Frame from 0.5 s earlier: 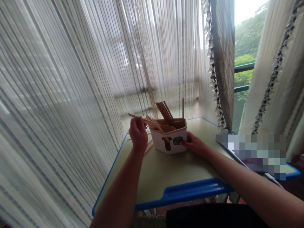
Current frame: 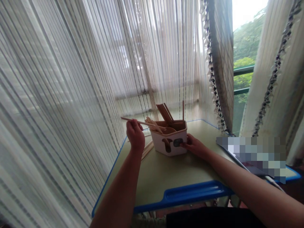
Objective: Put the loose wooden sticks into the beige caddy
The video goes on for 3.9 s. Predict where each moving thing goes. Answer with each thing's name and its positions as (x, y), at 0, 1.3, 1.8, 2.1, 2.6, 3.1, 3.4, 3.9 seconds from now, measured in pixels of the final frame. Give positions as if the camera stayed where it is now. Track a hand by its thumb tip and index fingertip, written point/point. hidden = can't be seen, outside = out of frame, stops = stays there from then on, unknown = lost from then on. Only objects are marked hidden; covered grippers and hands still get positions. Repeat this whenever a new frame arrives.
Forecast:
light wooden stick: (140, 138) (140, 138) (140, 138) (142, 144) (142, 130) (141, 119) (154, 123) hidden
light wooden stick: hidden hidden hidden hidden (143, 150) (143, 150) (143, 150) (133, 154)
left hand: (134, 120)/(138, 123) (146, 140)/(143, 137) (150, 140)/(144, 139) (146, 142)/(144, 141) (142, 126)/(142, 127) (142, 120)/(142, 119) (154, 125)/(155, 122) (150, 137)/(148, 137)
right hand: (181, 144)/(181, 138) (180, 141)/(181, 136) (180, 137)/(182, 133) (180, 138)/(183, 134) (182, 139)/(184, 135) stops

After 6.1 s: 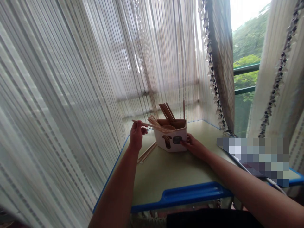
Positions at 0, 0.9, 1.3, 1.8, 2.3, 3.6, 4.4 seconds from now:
light wooden stick: (147, 151) (147, 151) (147, 151) (147, 143) (133, 112) (150, 129) (154, 128)
left hand: (140, 120)/(142, 124) (152, 127)/(151, 126) (144, 156)/(143, 153) (150, 144)/(149, 146) (139, 123)/(139, 122) (162, 130)/(162, 132) (158, 131)/(158, 133)
right hand: (181, 141)/(182, 136) (181, 141)/(182, 136) (181, 141)/(182, 136) (179, 140)/(181, 136) (178, 140)/(180, 135) (180, 142)/(182, 136) (178, 148)/(181, 140)

